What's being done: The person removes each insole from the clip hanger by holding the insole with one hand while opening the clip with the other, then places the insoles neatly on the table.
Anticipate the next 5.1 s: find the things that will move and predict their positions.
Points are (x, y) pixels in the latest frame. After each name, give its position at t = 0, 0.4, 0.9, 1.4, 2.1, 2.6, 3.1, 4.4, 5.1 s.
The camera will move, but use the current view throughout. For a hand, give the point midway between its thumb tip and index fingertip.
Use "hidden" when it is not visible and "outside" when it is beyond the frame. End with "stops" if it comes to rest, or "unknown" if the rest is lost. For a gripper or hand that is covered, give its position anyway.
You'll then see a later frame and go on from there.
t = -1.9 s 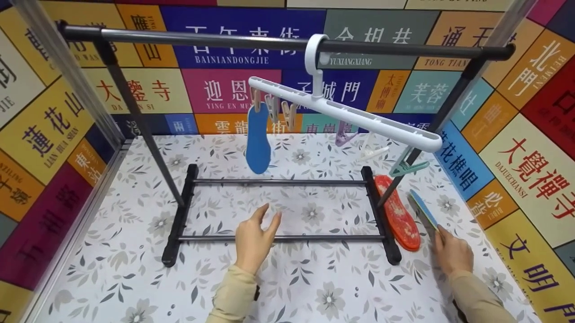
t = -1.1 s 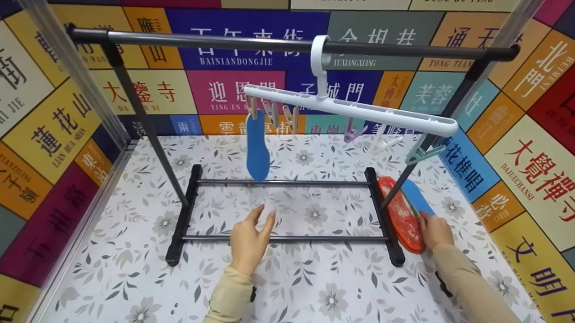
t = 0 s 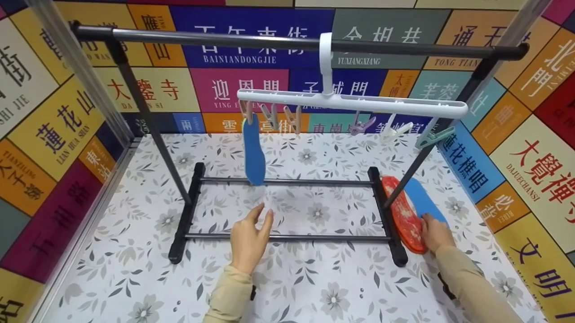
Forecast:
blue insole: (254, 151) (254, 151) (254, 151) (254, 151) (254, 151) (254, 151) (254, 151) (217, 189) (250, 193)
left hand: (274, 203) (265, 198) (243, 180) (229, 171) (221, 163) (217, 154) (218, 140) (245, 131) (242, 130)
right hand: (425, 213) (409, 209) (372, 208) (333, 199) (284, 196) (260, 188) (255, 185) (260, 192) (286, 201)

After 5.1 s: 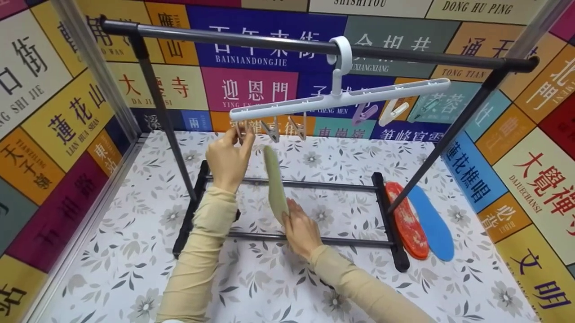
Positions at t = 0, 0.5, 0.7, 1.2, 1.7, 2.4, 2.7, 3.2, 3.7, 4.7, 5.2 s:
blue insole: (276, 186) (293, 190) (296, 192) (304, 192) (323, 189) (338, 204) (360, 210) (398, 233) (437, 239) (447, 213) (437, 209)
left hand: (254, 129) (254, 127) (252, 131) (253, 146) (259, 163) (270, 188) (273, 191) (275, 192) (274, 195) (271, 204) (266, 203)
right hand: (291, 201) (308, 206) (313, 210) (322, 208) (339, 215) (362, 224) (386, 226) (426, 246) (465, 256) (462, 219) (447, 207)

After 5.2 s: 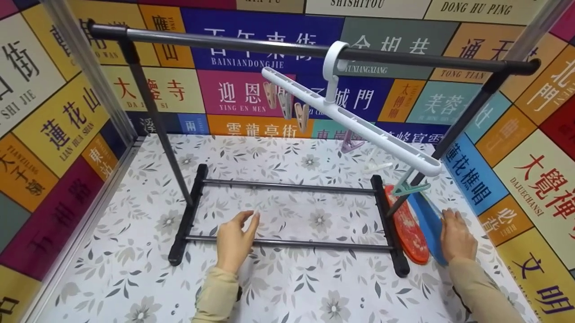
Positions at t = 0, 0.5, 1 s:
right hand: (448, 210) (433, 221) (432, 226)

